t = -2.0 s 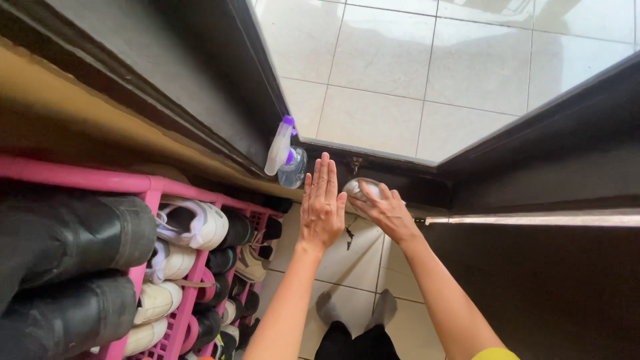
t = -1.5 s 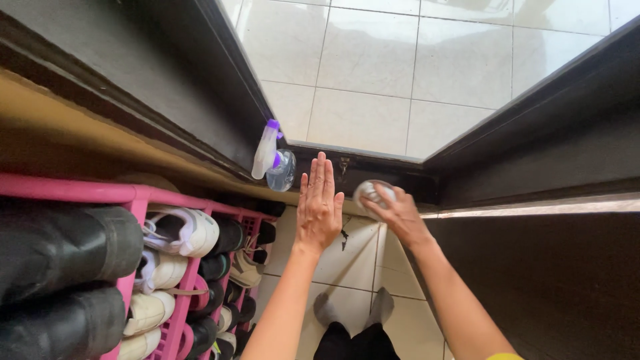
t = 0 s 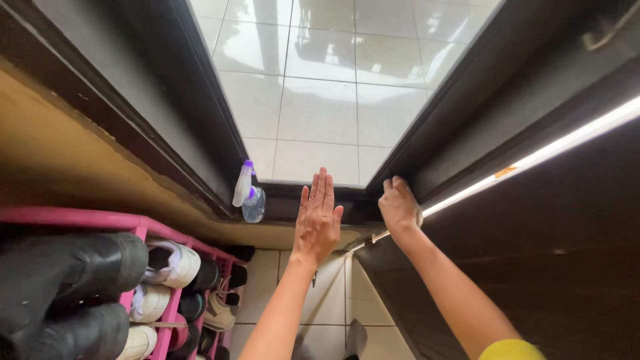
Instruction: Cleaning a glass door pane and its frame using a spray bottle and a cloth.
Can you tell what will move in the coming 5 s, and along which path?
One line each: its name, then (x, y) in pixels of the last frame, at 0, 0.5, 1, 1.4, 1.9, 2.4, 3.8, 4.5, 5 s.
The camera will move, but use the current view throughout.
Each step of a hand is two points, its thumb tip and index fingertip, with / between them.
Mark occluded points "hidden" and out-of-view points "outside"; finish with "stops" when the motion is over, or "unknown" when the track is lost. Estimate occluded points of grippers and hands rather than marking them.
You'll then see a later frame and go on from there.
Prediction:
grey-white cleaning cloth: (412, 205) (458, 198) (514, 111) (523, 107) (470, 124) (519, 61) (459, 145) (399, 196) (396, 199)
left hand: (337, 208)/(326, 175) (375, 206)/(363, 167) (411, 196)/(400, 151) (431, 196)/(417, 147) (417, 171)/(402, 114) (416, 152)/(406, 93) (418, 161)/(417, 118) (379, 185)/(379, 150) (373, 181)/(372, 148)
right hand: (395, 203)/(395, 201) (438, 189)/(436, 182) (514, 141)/(511, 118) (526, 130)/(524, 116) (485, 139)/(477, 116) (492, 108)/(511, 64) (439, 152)/(447, 137) (384, 202)/(386, 195) (384, 208)/(386, 201)

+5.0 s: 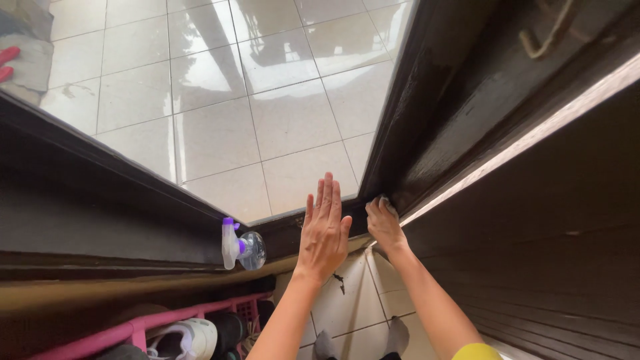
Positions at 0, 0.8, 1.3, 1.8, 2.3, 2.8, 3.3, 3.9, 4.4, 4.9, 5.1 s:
grey-white cleaning cloth: (387, 206) (441, 122) (466, 43) outside (456, 50) (462, 27) (518, 66) (518, 101) (536, 107) outside hidden
long metal window hook rod: (559, 25) (559, 25) (559, 25) (559, 25) (559, 25) (559, 25) (559, 25) (559, 25) outside outside outside
left hand: (347, 217)/(333, 182) (356, 190)/(320, 131) (377, 195)/(327, 120) (376, 193)/(320, 103) (375, 174)/(316, 66) (411, 124)/outside outside outside outside outside outside
right hand: (377, 220)/(378, 211) (420, 141)/(420, 131) (418, 95)/(456, 47) (430, 45)/outside (418, 87)/(466, 36) (438, 63)/(475, 0) (519, 100)/(494, 89) (538, 125)/(525, 87) (536, 126)/(540, 89) outside unknown

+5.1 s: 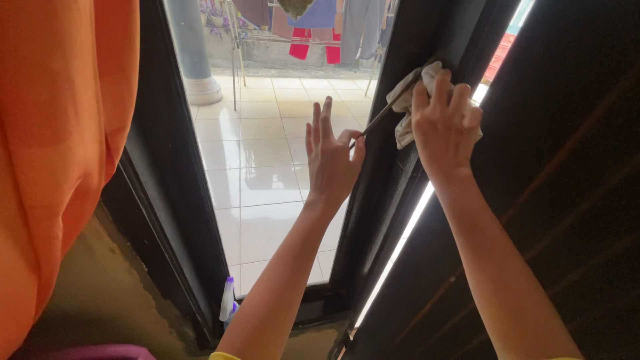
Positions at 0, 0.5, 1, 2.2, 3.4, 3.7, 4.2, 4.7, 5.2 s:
grey-white cleaning cloth: (415, 100) (394, 160) (402, 127) (378, 174) (392, 124) (420, 95) (402, 1) (413, 17) (409, 31)
long metal window hook rod: (383, 112) (380, 102) (380, 100) (380, 96) (381, 102) (369, 111) (372, 115) (373, 115) (369, 122)
left hand: (359, 139)/(357, 139) (357, 134)/(354, 135) (352, 133)/(349, 134) (347, 131)/(342, 131) (346, 139)/(343, 140) (346, 144)/(343, 145) (357, 158)/(354, 159) stops
right hand: (430, 106)/(428, 88) (399, 188)/(399, 164) (413, 147)/(411, 129) (368, 186)/(363, 161) (411, 141)/(406, 123) (432, 97)/(437, 79) (422, 18)/outside (441, 52)/(426, 24) (424, 52)/(417, 36)

